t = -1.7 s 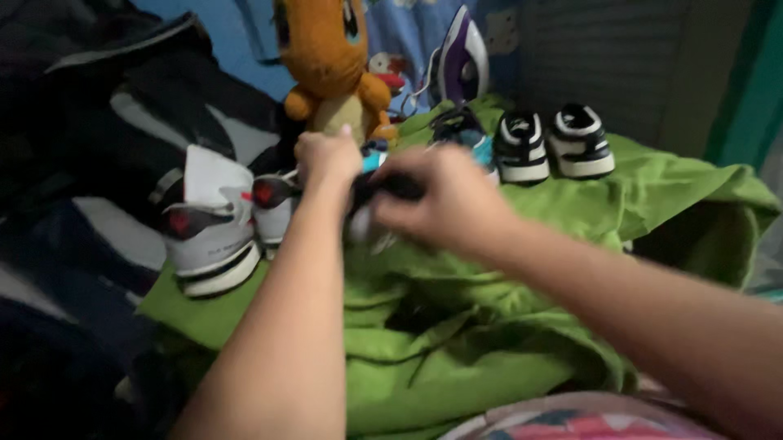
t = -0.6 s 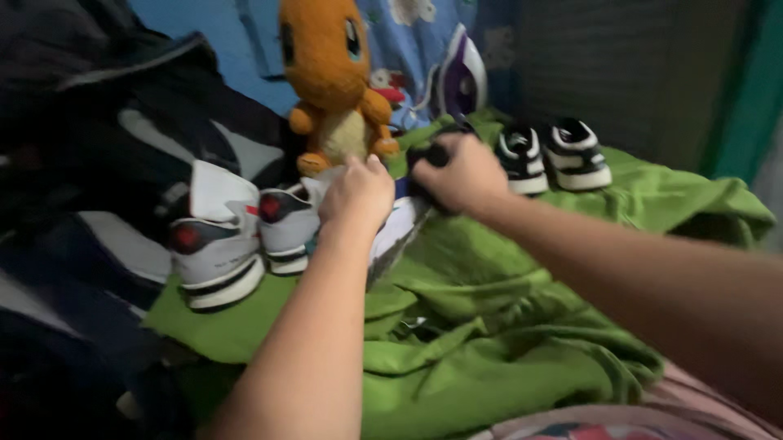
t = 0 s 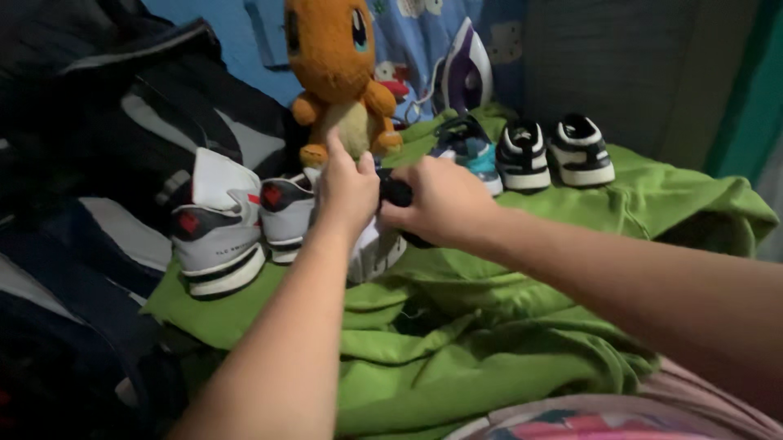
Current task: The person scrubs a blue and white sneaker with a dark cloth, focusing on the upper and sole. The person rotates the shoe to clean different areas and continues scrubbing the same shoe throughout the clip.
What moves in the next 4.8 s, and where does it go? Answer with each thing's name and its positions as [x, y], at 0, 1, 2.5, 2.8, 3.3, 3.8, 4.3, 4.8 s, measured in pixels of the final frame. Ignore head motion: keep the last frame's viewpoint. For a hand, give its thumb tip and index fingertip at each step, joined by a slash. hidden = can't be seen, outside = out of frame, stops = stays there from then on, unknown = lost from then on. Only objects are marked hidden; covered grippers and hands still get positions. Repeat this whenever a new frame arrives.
blue and white sneaker: [377, 238] [428, 201] [415, 222] [410, 222] [419, 219] [418, 225] [406, 231] [403, 226]
dark cloth: [399, 199] [487, 166] [473, 179] [455, 199] [478, 176] [471, 183] [441, 247] [430, 228]
left hand: [368, 150]/[332, 117] [414, 165]/[392, 102] [408, 192]/[379, 177] [411, 190]/[395, 175] [416, 195]/[389, 164] [415, 176]/[422, 186] [416, 159]/[429, 172] [406, 175]/[421, 185]
right hand: [393, 212]/[401, 189] [477, 167]/[485, 153] [458, 189]/[467, 169] [451, 214]/[451, 187] [469, 184]/[475, 166] [454, 192]/[457, 182] [441, 243]/[442, 228] [426, 240]/[423, 216]

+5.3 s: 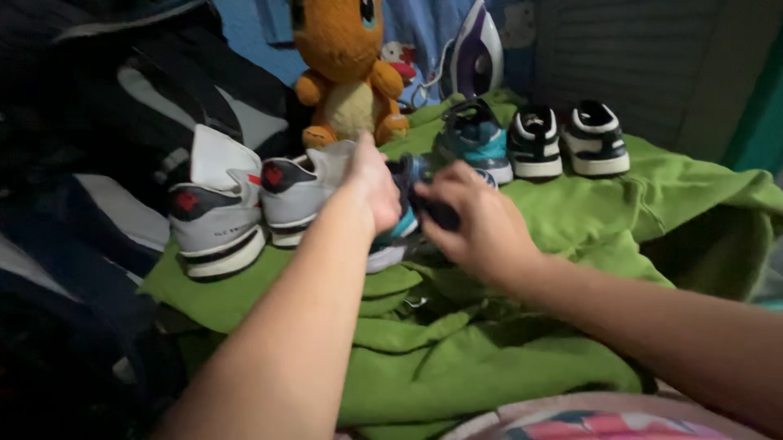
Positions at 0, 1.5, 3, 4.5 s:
blue and white sneaker: [406, 214] [419, 206] [447, 189] [439, 216]
dark cloth: [434, 210] [474, 185] [544, 172] [462, 172]
left hand: [368, 133]/[397, 156] [399, 129]/[434, 159] [420, 181]/[357, 155] [390, 174]/[372, 173]
right hand: [426, 222]/[418, 192] [472, 200]/[467, 176] [529, 169]/[528, 162] [466, 194]/[453, 170]

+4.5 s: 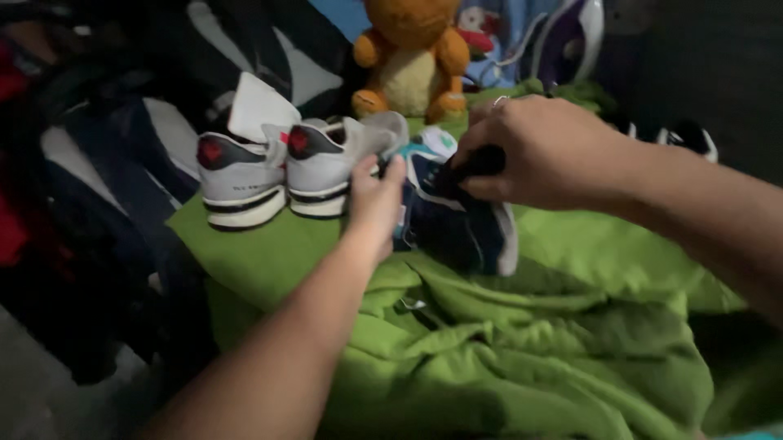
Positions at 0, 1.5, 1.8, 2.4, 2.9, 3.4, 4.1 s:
blue and white sneaker: [447, 210] [445, 236] [444, 237] [445, 174] [454, 127] [466, 141] [433, 118]
dark cloth: [471, 169] [459, 159] [465, 157] [480, 143] [475, 71] outside [484, 199]
left hand: [397, 160]/[379, 157] [407, 147]/[347, 127] [403, 131]/[390, 161] [415, 74]/[426, 104] [427, 45]/[427, 82] [457, 66]/[450, 100] [413, 65]/[411, 97]
right hand: [472, 194]/[461, 165] [460, 169]/[460, 152] [464, 177]/[456, 144] [485, 176]/[473, 136] [467, 85]/[479, 52] outside [492, 201]/[482, 170]

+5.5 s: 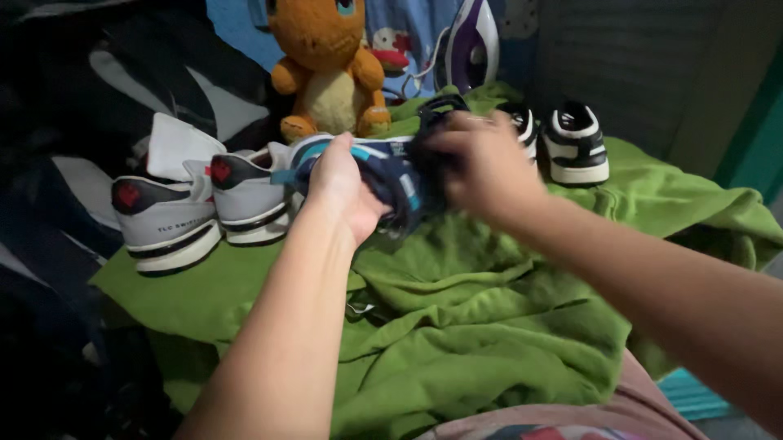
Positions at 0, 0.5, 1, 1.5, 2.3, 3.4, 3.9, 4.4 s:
blue and white sneaker: [382, 177] [408, 159] [420, 178] [431, 191] [377, 143] [400, 153] [350, 185] [367, 120]
dark cloth: [434, 159] [463, 154] [492, 171] [481, 150] [451, 76] [385, 65] [422, 213] [368, 91]
left hand: [348, 134]/[386, 147] [386, 106]/[411, 131] [451, 157]/[407, 141] [416, 153]/[418, 178] [324, 93]/[362, 112] [348, 121]/[370, 123] [336, 143]/[325, 163] [332, 74]/[357, 87]
right hand: [453, 173]/[426, 150] [468, 152]/[452, 126] [501, 187]/[480, 158] [485, 160]/[474, 130] [442, 89]/[439, 55] [374, 52]/[369, 24] [416, 204]/[416, 190] [394, 106]/[380, 64]

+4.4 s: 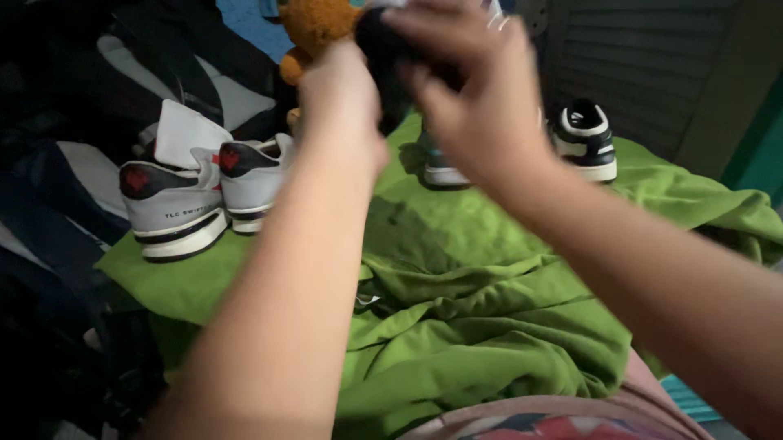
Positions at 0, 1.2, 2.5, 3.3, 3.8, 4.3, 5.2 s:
blue and white sneaker: [382, 92] [420, 145] [387, 105] [398, 108] [401, 106] [393, 115] [415, 101]
dark cloth: [391, 51] [391, 45] [463, 154] [438, 91] [453, 106] [418, 66] [491, 152]
left hand: [348, 40]/[373, 56] [358, 53]/[387, 82] [396, 105]/[387, 98] [411, 113]/[399, 97] [407, 110]/[406, 122] [415, 104]/[401, 125] [449, 110]/[435, 109]
right hand: [416, 70]/[405, 22] [396, 41]/[392, 17] [456, 142]/[461, 128] [441, 92]/[438, 66] [451, 101]/[449, 78] [423, 79]/[423, 43] [491, 151]/[501, 141]

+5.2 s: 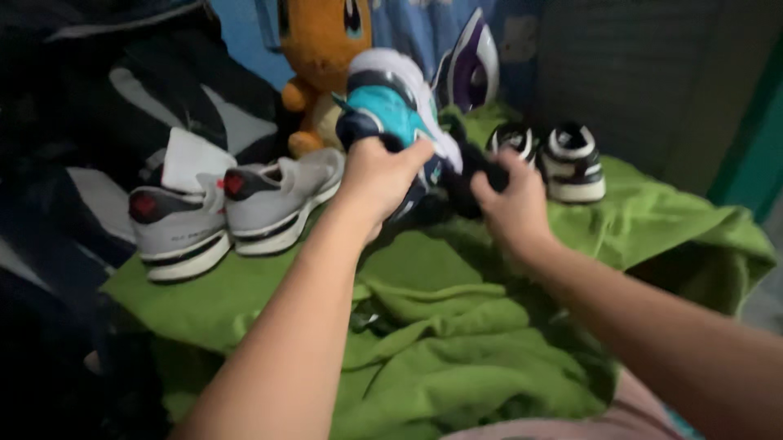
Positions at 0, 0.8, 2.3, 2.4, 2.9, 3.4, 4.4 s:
blue and white sneaker: [399, 132] [409, 152] [389, 152] [380, 168] [393, 153] [388, 162] [350, 230]
dark cloth: [475, 177] [408, 47] [374, 56] [367, 67] [406, 66] [417, 121] [377, 214]
left hand: [430, 141]/[419, 139] [383, 79]/[376, 95] [353, 79]/[358, 102] [336, 70]/[345, 96] [366, 76]/[357, 87] [378, 87]/[358, 105] [341, 167]/[327, 205]
right hand: [475, 176]/[484, 167] [410, 43]/[421, 22] [374, 49]/[390, 44] [389, 102]/[372, 67] [374, 36]/[391, 40] [396, 85]/[408, 81] [368, 186]/[375, 172]

